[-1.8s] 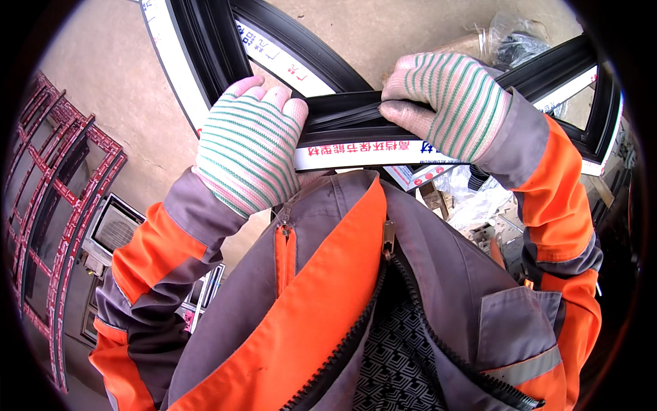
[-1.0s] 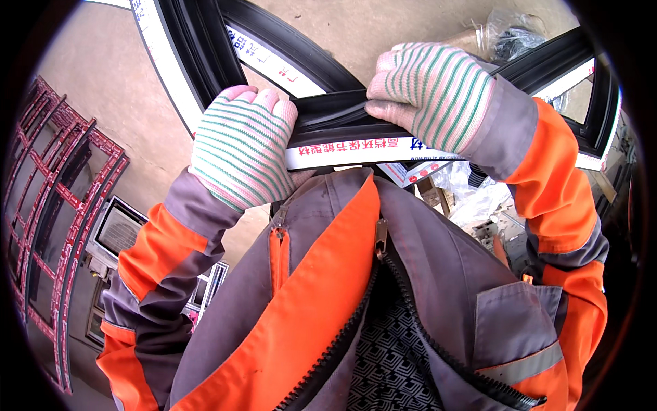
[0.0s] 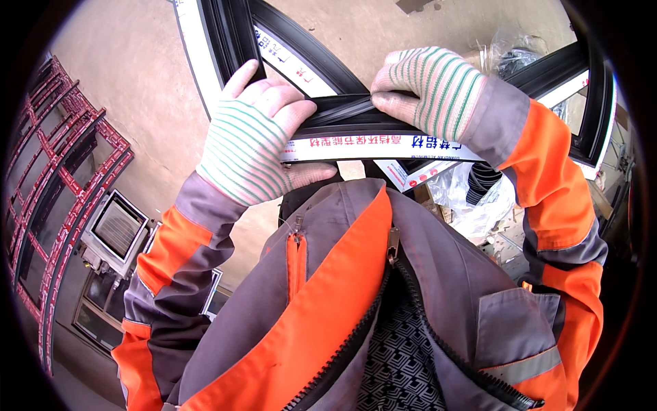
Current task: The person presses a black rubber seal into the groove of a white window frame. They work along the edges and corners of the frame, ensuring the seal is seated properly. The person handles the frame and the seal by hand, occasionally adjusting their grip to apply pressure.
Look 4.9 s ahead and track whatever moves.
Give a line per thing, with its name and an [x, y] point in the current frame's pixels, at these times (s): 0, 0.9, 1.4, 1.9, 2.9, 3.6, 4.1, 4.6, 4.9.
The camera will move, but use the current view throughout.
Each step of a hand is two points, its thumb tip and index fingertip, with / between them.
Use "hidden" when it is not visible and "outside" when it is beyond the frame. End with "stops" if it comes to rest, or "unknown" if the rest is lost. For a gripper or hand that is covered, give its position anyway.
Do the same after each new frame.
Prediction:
black window frame with white film: [357, 132] [339, 150] [312, 147] [308, 142] [342, 139] [346, 141] [349, 146] [353, 146] [347, 144]
black rubber seal strip: [364, 104] [342, 126] [315, 121] [333, 114] [371, 106] [371, 108] [372, 113] [374, 119] [371, 119]
left hand: [319, 160]/[310, 101] [228, 90]/[211, 80] [259, 100]/[210, 92] [242, 114]/[206, 108] [242, 111]/[216, 107] [251, 113]/[215, 110] [250, 113]/[217, 104] [246, 145]/[197, 110] [277, 176]/[263, 104]
right hand: [383, 100]/[383, 94] [356, 132]/[363, 120] [330, 122]/[338, 111] [353, 111]/[363, 104] [390, 109]/[398, 100] [386, 112]/[394, 99] [385, 118]/[392, 105] [396, 124]/[397, 109] [393, 124]/[393, 108]

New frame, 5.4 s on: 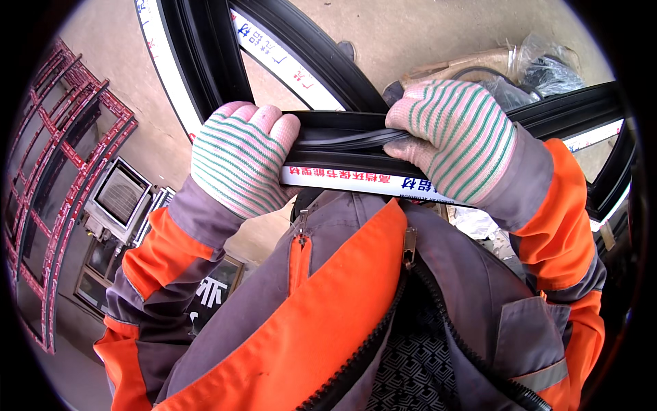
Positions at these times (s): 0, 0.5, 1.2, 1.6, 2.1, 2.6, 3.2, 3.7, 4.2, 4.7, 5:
black window frame with white film: [344, 164] [346, 163] [344, 165] [354, 165] [345, 167] [348, 167] [350, 165] [347, 169] [325, 165] [313, 168] [312, 168]
black rubber seal strip: [378, 137] [377, 136] [379, 141] [398, 133] [394, 149] [397, 152] [399, 150] [395, 143] [356, 136] [289, 136] [296, 138]
left hand: [294, 169]/[293, 125] [292, 161]/[292, 126] [297, 162]/[297, 124] [300, 161]/[297, 126] [301, 162]/[297, 128] [301, 161]/[298, 126] [297, 162]/[298, 124] [321, 204]/[275, 110] [190, 112]/[221, 99] [194, 123]/[217, 109] [189, 124]/[215, 109]
right hand: [397, 147]/[399, 129] [393, 147]/[397, 129] [396, 149]/[399, 132] [459, 132]/[477, 149] [484, 156]/[489, 133] [474, 147]/[473, 130] [467, 148]/[468, 136] [478, 145]/[474, 129] [412, 132]/[408, 121] [302, 137]/[306, 128] [318, 128]/[319, 124]

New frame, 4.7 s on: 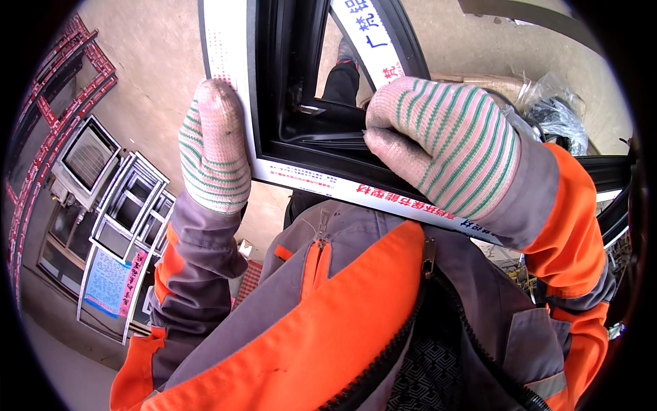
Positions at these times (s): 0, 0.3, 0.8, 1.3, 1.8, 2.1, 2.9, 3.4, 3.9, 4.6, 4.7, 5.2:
black window frame with white film: [359, 177] [361, 178] [350, 182] [331, 180] [332, 176] [328, 177] [392, 177] [415, 171] [425, 166] [416, 170] stops
black rubber seal strip: [351, 137] [352, 139] [342, 145] [293, 142] [296, 141] [296, 141] [410, 144] [433, 138] [441, 145] [434, 148] [435, 148] [431, 152]
left hand: [204, 87]/[231, 74] [200, 86]/[230, 74] [190, 86]/[227, 79] [197, 88]/[219, 78] [221, 91]/[236, 68] [210, 82]/[237, 69] [249, 131]/[187, 50] [284, 159]/[330, 101] [300, 149]/[345, 95] [293, 155]/[334, 100] [290, 153]/[331, 98] [290, 158]/[322, 104]
right hand: [369, 143]/[376, 133] [383, 135]/[385, 131] [372, 151]/[374, 143] [311, 143]/[323, 126] [308, 141]/[315, 131] [314, 135]/[318, 125] [464, 170]/[462, 147] [493, 165]/[494, 160] [491, 175]/[498, 154] [486, 169]/[491, 150] [487, 171]/[492, 152] [480, 173]/[484, 157]

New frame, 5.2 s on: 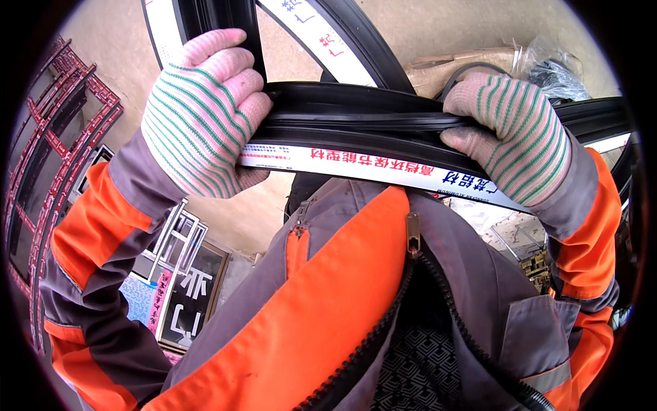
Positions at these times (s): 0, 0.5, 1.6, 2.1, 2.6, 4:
left hand: [249, 155]/[264, 98] [244, 156]/[259, 97] [245, 154]/[255, 100] [260, 152]/[271, 91] [279, 149]/[292, 88] [345, 149]/[337, 102]
right hand: [456, 136]/[454, 117] [455, 138]/[452, 122] [431, 142]/[454, 137] [429, 134]/[453, 130] [425, 119]/[445, 115] [417, 132]/[423, 108]

